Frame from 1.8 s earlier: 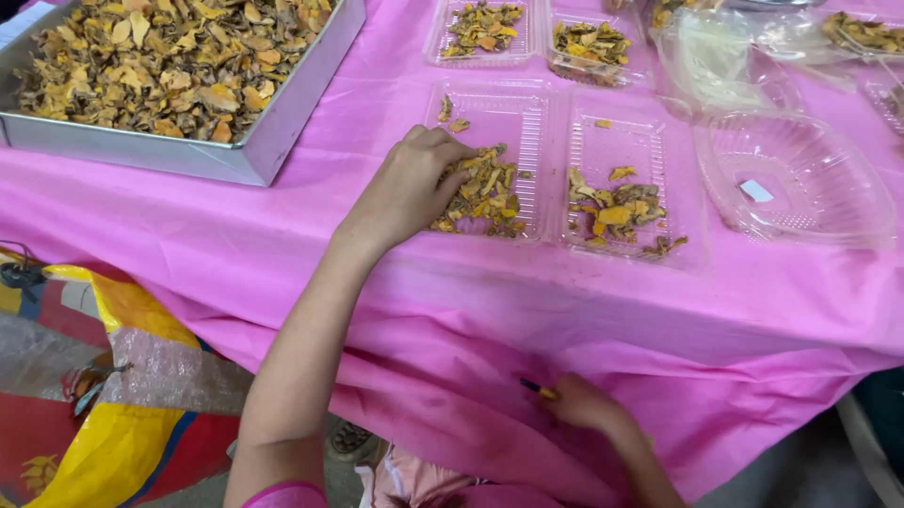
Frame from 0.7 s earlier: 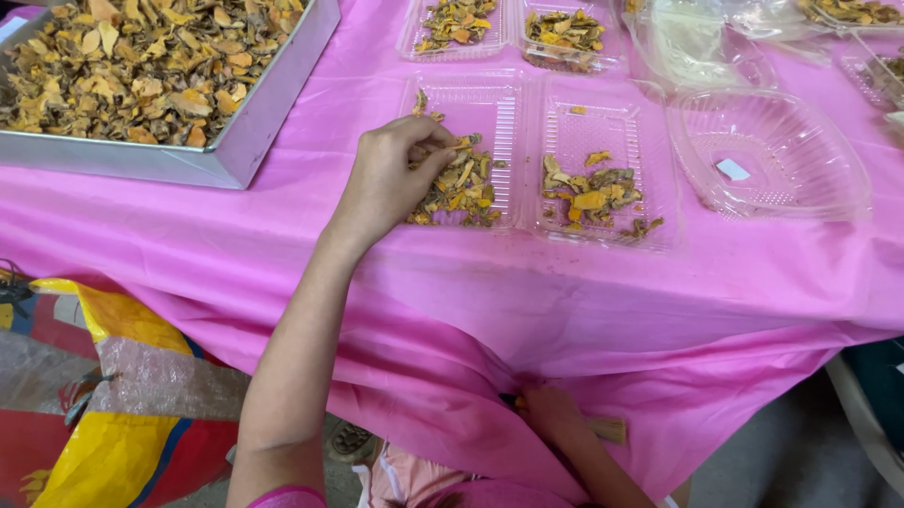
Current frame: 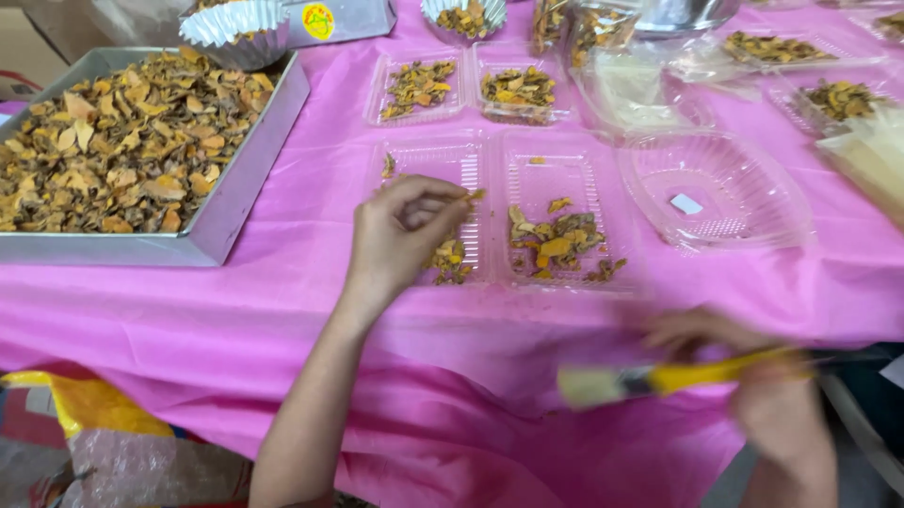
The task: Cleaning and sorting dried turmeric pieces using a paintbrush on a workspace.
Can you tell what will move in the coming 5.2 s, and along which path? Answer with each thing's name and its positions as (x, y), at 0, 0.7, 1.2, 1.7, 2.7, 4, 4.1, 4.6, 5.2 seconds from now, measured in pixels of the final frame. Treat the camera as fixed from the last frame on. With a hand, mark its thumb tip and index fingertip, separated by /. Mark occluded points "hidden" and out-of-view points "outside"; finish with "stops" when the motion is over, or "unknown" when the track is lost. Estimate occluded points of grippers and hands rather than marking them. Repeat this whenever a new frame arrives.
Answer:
yellow-handled paintbrush: (685, 375) (701, 168) (700, 180) (693, 178) (672, 186) (677, 177) (684, 175) (683, 175) (680, 182)
dried turmeric slice: (475, 196) (570, 168) (563, 185) (557, 178) (542, 179) (544, 172) stops
left hand: (467, 209)/(464, 198) (565, 174)/(569, 165) (556, 181)/(561, 166) (556, 185)/(560, 165) (542, 182)/(543, 165) (543, 180)/(545, 163) (546, 182)/(547, 164) (544, 180)/(543, 165) (543, 180)/(544, 172)
right hand: (772, 375)/(656, 340) (785, 125)/(714, 149) (790, 145)/(710, 161) (769, 142)/(704, 161) (705, 144)/(665, 171) (720, 136)/(677, 161) (721, 138)/(697, 151) (728, 135)/(683, 156) (716, 138)/(685, 167)

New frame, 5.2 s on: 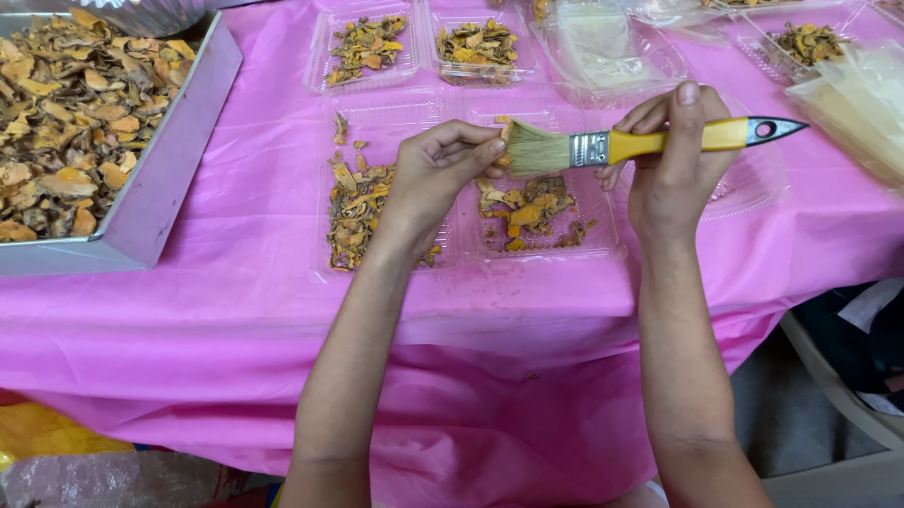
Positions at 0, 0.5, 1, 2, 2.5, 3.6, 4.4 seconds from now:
yellow-handled paintbrush: (650, 143) (638, 157) (638, 156) (676, 142) (645, 147) (655, 155) (660, 136)
dried turmeric slice: (504, 137) (499, 135) (498, 137) (487, 147) (499, 139) (509, 146) (518, 155)
left hand: (500, 148)/(502, 139) (493, 146)/(498, 140) (495, 146)/(497, 137) (489, 139)/(487, 126) (498, 148)/(489, 128) (507, 160)/(510, 137) (511, 165)/(515, 141)
right hand: (687, 89)/(654, 125) (669, 110)/(616, 144) (674, 106)/(610, 147) (764, 114)/(676, 128) (710, 113)/(634, 129) (723, 109)/(647, 143) (741, 102)/(673, 122)

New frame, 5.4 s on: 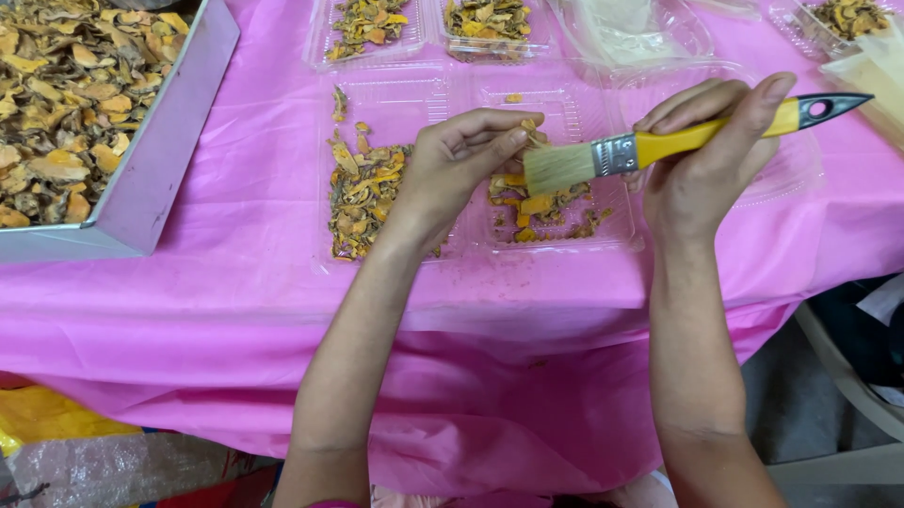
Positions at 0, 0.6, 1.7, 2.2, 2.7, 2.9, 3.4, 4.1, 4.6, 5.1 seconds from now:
yellow-handled paintbrush: (686, 140) (695, 126) (694, 132) (691, 143) (702, 141) (704, 144) (711, 156) (710, 164) (713, 164) (705, 164)
open clear clamshell container with turmeric: (473, 167) (473, 167) (473, 167) (473, 167) (473, 167) (473, 167) (473, 167) (443, 147) (457, 137) (452, 142)
left hand: (523, 138)/(536, 119) (525, 147)/(534, 117) (523, 149)/(528, 117) (523, 150)/(527, 117) (520, 141)/(530, 110) (512, 125)/(523, 98) (489, 101)/(513, 80) (537, 232)/(523, 212) (533, 215)/(520, 204) (444, 138)/(449, 145)
right hand: (780, 88)/(670, 132) (797, 85)/(694, 113) (792, 91)/(692, 117) (761, 85)/(674, 134) (784, 86)/(704, 136) (776, 86)/(701, 138) (783, 104)/(691, 149) (783, 117)/(694, 153) (777, 115)/(686, 155) (773, 121)/(687, 153)

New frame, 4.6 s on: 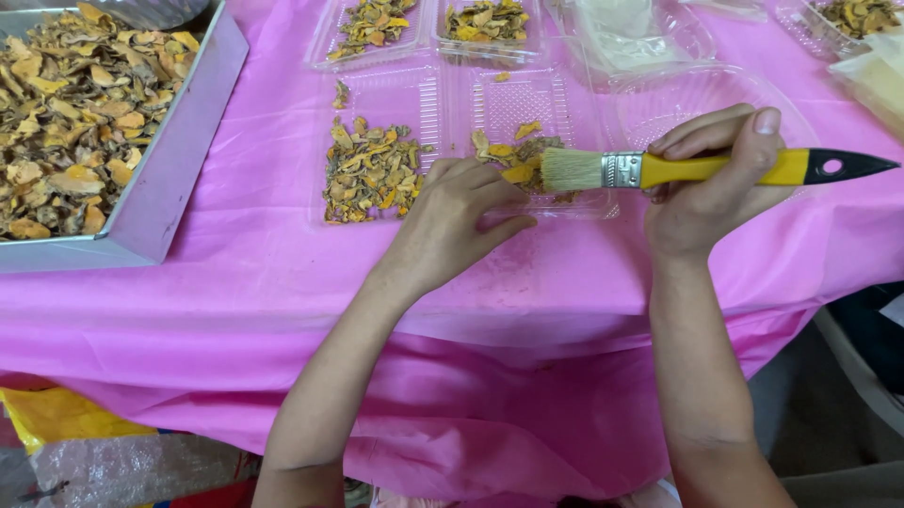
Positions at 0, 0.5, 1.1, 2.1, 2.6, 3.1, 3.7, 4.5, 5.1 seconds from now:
yellow-handled paintbrush: (706, 169) (699, 169) (694, 169) (675, 146) (673, 142) (669, 154) (684, 146) (683, 155) (660, 165)
orange dried turmeric slice: hidden hidden (375, 138) (523, 105) (524, 106) (523, 102) (526, 110) (526, 125) (514, 131)
left hand: (530, 221)/(517, 210) (440, 147)/(445, 154) (377, 156)/(392, 130) (523, 116)/(527, 89) (521, 124)/(525, 88) (518, 121)/(522, 83) (521, 120)/(532, 87) (518, 139)/(538, 106) (514, 122)/(525, 106)
right hand: (768, 120)/(680, 160) (765, 125)/(681, 158) (761, 121)/(672, 159) (732, 104)/(682, 122) (740, 108)/(701, 118) (725, 118)/(678, 130) (755, 112)/(688, 123) (746, 110)/(683, 136) (695, 130)/(644, 145)

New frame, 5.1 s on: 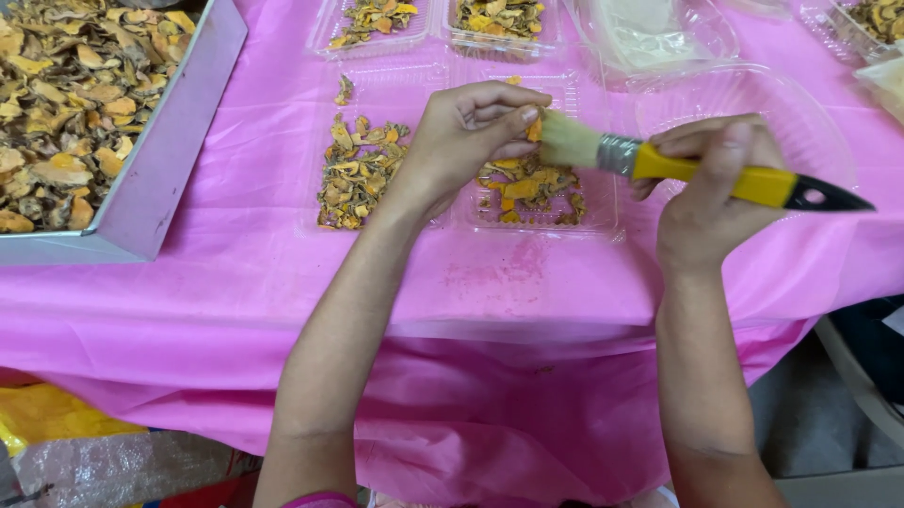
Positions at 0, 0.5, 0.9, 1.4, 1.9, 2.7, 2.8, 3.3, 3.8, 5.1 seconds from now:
yellow-handled paintbrush: (692, 169) (695, 170) (699, 164) (718, 160) (708, 172) (698, 193) (701, 200) (702, 206) (697, 208) (697, 215)
orange dried turmeric slice: (535, 127) (535, 132) (534, 128) (538, 129) (545, 137) (533, 166) stops
left hand: (535, 117)/(546, 101) (541, 120)/(550, 108) (537, 116)/(546, 97) (543, 117)/(552, 98) (551, 124)/(559, 108) (359, 128)/(394, 111) (371, 152)/(408, 140) (387, 144)/(406, 111) (378, 123)/(410, 120) (396, 150)/(405, 149)
right hand: (735, 133)/(674, 146) (755, 140)/(687, 142) (762, 136)/(693, 137) (792, 133)/(720, 139) (774, 133)/(705, 155) (762, 162)/(698, 165) (763, 174)/(693, 175) (765, 180)/(686, 185) (756, 183)/(682, 186) (755, 184)/(678, 192)

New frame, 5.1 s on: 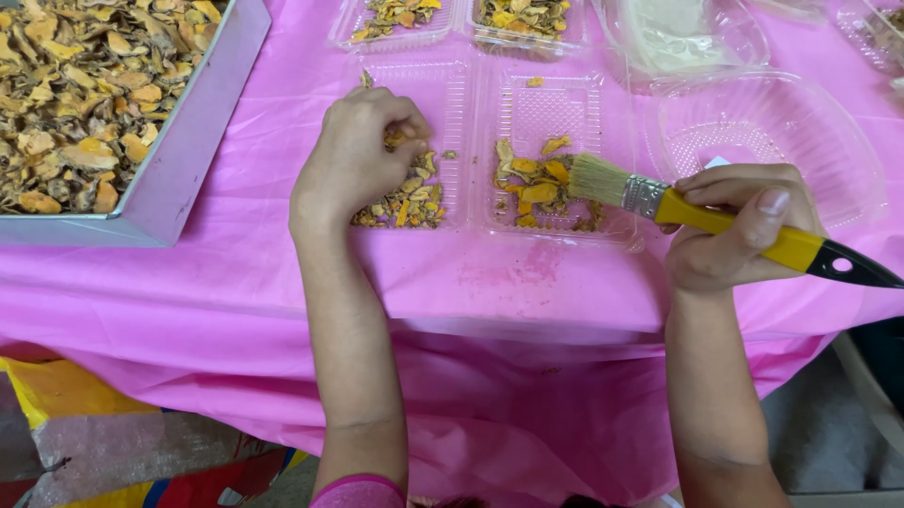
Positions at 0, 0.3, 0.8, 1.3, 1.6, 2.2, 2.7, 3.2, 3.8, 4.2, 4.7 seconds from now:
yellow-handled paintbrush: (723, 224) (720, 226) (714, 211) (698, 195) (700, 199) (709, 195) (697, 208) (693, 198) (717, 199) (702, 193) (724, 187)
small dried turmeric piece: hidden (394, 153) (435, 116) (538, 135) (541, 137) (542, 138) (544, 142) (537, 138) (542, 131) (541, 124) (548, 133)
left hand: (416, 146)/(424, 145) (386, 159)/(421, 152) (434, 116)/(444, 110) (538, 141)/(538, 124) (542, 139)/(541, 123) (539, 141)/(543, 126) (541, 142)/(544, 126) (532, 145)/(536, 124) (532, 150)/(538, 114) (532, 141)/(545, 106) (539, 145)/(552, 113)
right hand: (787, 194)/(704, 200) (783, 197)/(703, 202) (774, 189)/(709, 188) (749, 168)/(691, 168) (758, 179)/(697, 178) (801, 169)/(722, 174) (766, 184)/(684, 192) (770, 166)/(686, 182) (788, 174)/(713, 178) (762, 163)/(703, 172) (809, 164)/(741, 167)

